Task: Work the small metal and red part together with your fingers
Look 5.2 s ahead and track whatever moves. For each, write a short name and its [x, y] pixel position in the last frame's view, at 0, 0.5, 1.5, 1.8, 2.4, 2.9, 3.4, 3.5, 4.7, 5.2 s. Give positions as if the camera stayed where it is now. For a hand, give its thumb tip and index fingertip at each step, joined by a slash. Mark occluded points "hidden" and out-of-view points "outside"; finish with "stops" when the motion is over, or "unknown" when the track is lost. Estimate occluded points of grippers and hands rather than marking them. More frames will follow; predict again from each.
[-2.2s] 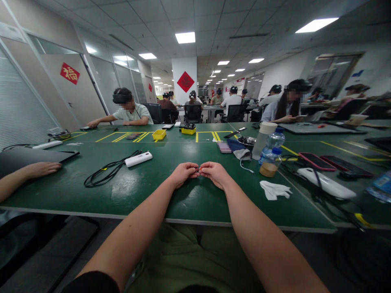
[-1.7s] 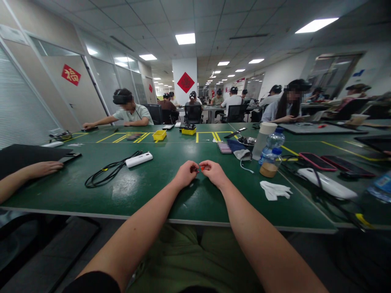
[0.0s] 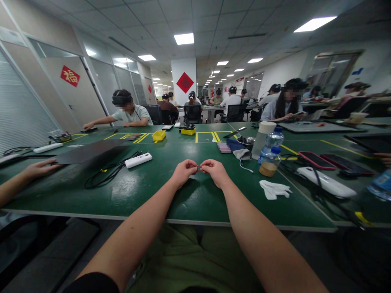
left hand: [198, 169]/[197, 167] [199, 169]/[198, 167] [198, 172]/[200, 165] [196, 167]/[199, 164] [192, 163]/[193, 166] [196, 172]/[196, 172] [150, 168]/[151, 170] [143, 169]/[144, 171] [199, 164]/[203, 162] [197, 175]/[199, 174]
right hand: [201, 167]/[202, 166] [199, 170]/[200, 167] [198, 175]/[194, 170] [200, 171]/[196, 165] [197, 172]/[197, 162] [200, 170]/[199, 163] [201, 169]/[200, 162] [201, 169]/[200, 162] [204, 172]/[200, 171] [200, 177]/[202, 177]

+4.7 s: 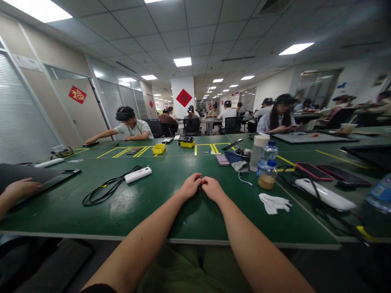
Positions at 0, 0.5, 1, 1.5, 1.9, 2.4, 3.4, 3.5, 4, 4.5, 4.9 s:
left hand: [198, 177]/[202, 176] [196, 189]/[198, 187] [198, 186]/[199, 183] [197, 186]/[199, 181] stops

